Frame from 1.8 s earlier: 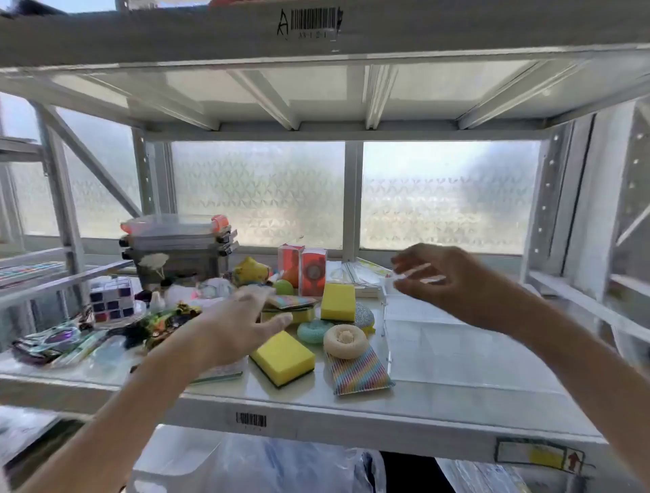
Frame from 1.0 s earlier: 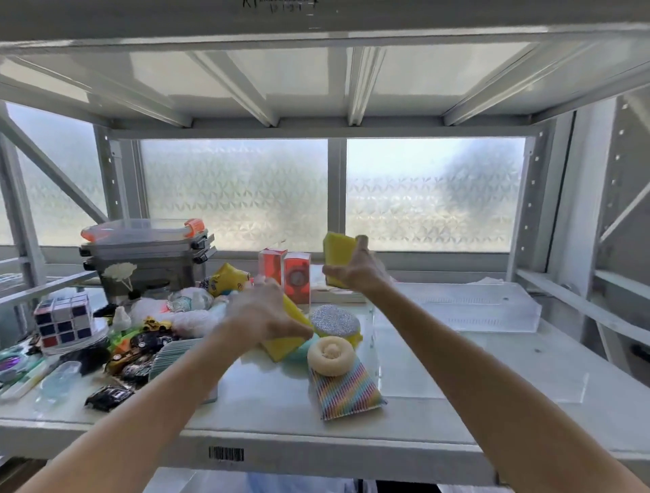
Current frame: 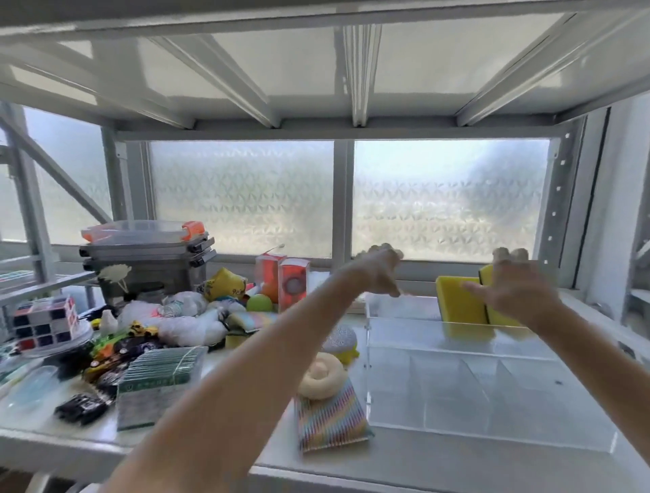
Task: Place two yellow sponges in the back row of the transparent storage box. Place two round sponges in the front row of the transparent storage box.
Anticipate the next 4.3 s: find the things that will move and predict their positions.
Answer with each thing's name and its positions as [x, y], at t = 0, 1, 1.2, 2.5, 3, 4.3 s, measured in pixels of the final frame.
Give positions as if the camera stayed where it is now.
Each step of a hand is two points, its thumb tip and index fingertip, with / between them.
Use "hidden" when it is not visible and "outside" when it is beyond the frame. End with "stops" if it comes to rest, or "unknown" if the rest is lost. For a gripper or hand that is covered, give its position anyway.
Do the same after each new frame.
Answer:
round yellow and silver sponge: [340, 344] [308, 307] [313, 293] [572, 377] stops
rainbow striped cloth: [252, 321] [271, 327] [272, 327] [420, 328] stops
wavy yellow scouring sponge: [240, 340] [240, 340] [240, 340] [240, 340] [272, 335] [402, 348]
beige round sponge: [321, 375] [321, 375] [321, 375] [321, 375] [318, 379] [502, 395]
blue round sponge: [290, 362] [290, 362] [290, 362] [290, 362] [290, 362] [303, 359]
rainbow striped cloth: [330, 417] [330, 417] [330, 417] [330, 417] [330, 417] [308, 421]
left hand: [396, 297]/[392, 266] [265, 329]/[270, 326] [273, 328]/[265, 335] [338, 272]/[335, 261] [267, 344]/[278, 320] [305, 381]/[298, 353]
right hand: [460, 286]/[497, 259] [315, 310]/[324, 317] [324, 301]/[324, 302] [526, 328]/[531, 300] [321, 394]/[316, 366] [310, 456]/[311, 414]

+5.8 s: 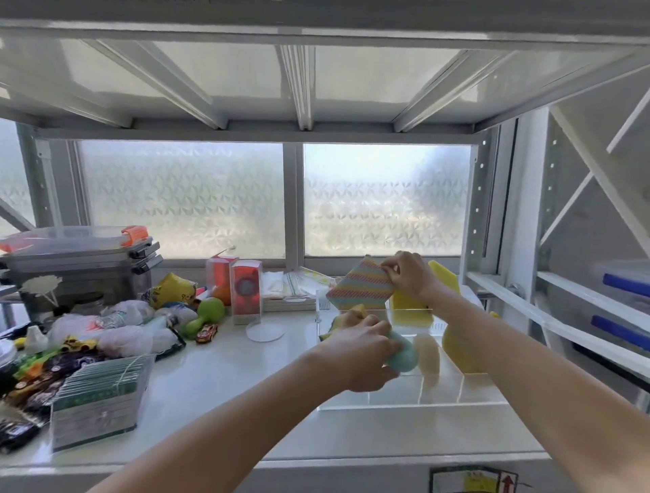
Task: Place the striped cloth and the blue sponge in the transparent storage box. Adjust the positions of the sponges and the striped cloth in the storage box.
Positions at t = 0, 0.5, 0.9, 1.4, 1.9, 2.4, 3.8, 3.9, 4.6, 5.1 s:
yellow rectangular sponge: [445, 282] [445, 282] [445, 282] [445, 282] [445, 282] [445, 282] [416, 288] [416, 288] [433, 290] [434, 289]
round yellow and silver sponge: [465, 349] [465, 349] [465, 349] [465, 349] [465, 349] [484, 359] [489, 345] stops
wavy yellow scouring sponge: [343, 321] [353, 342] [330, 332] [341, 367] [343, 365] [349, 365] [384, 338] stops
blue round sponge: [400, 353] [390, 344] [398, 338] [387, 368] stops
rainbow striped cloth: [362, 286] [367, 288] [367, 288] [367, 288] [367, 288] [367, 288] [362, 297] [363, 296] [345, 298] [351, 301]
left hand: [397, 365]/[401, 337] [367, 337]/[347, 338] [343, 320]/[325, 308] [350, 337]/[324, 323] [340, 333]/[317, 325] [334, 337]/[314, 334] [363, 283]/[359, 283] [362, 285]/[361, 281] [345, 300]/[334, 292] [351, 279]/[324, 256]
right hand: [388, 269]/[381, 268] [390, 361]/[388, 339] [390, 344]/[398, 319] [380, 345]/[388, 325] [428, 359]/[419, 329] [473, 341]/[469, 328] [388, 280]/[412, 259] [387, 281]/[409, 264] [405, 282]/[426, 263] [406, 280]/[428, 261]

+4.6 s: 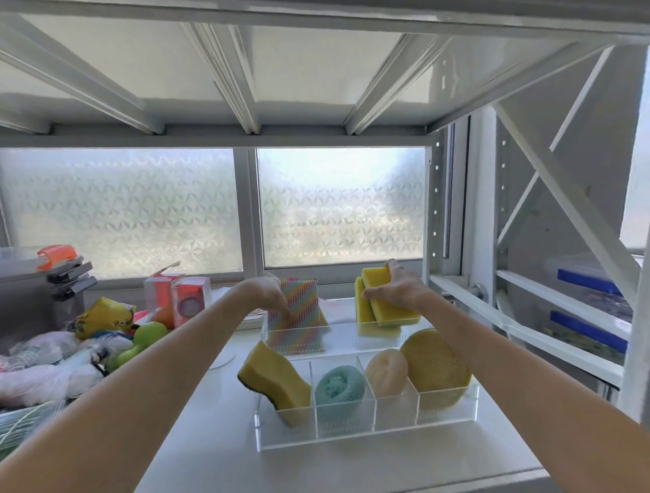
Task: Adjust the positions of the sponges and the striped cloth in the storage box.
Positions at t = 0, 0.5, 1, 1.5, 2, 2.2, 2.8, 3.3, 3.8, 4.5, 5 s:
yellow rectangular sponge: [365, 306] [365, 306] [374, 302] [368, 297] [369, 294] [371, 294] [377, 291] stops
left hand: [297, 316]/[287, 307] [303, 292]/[275, 268] [367, 307]/[368, 288] [367, 299]/[374, 285] [365, 294]/[370, 278] [374, 294]/[372, 275] [369, 293]/[372, 271] [299, 287]/[290, 286] [296, 299]/[294, 292] [293, 293]/[285, 290] [240, 298]/[234, 295]
right hand: [359, 291]/[382, 269] [361, 290]/[384, 268] [368, 277]/[399, 260] [361, 288]/[391, 261] [369, 303]/[390, 272] [371, 302]/[395, 270] [377, 305]/[401, 267] [327, 299]/[341, 281] [303, 318]/[315, 305] [299, 317]/[312, 321] [388, 302]/[401, 281]

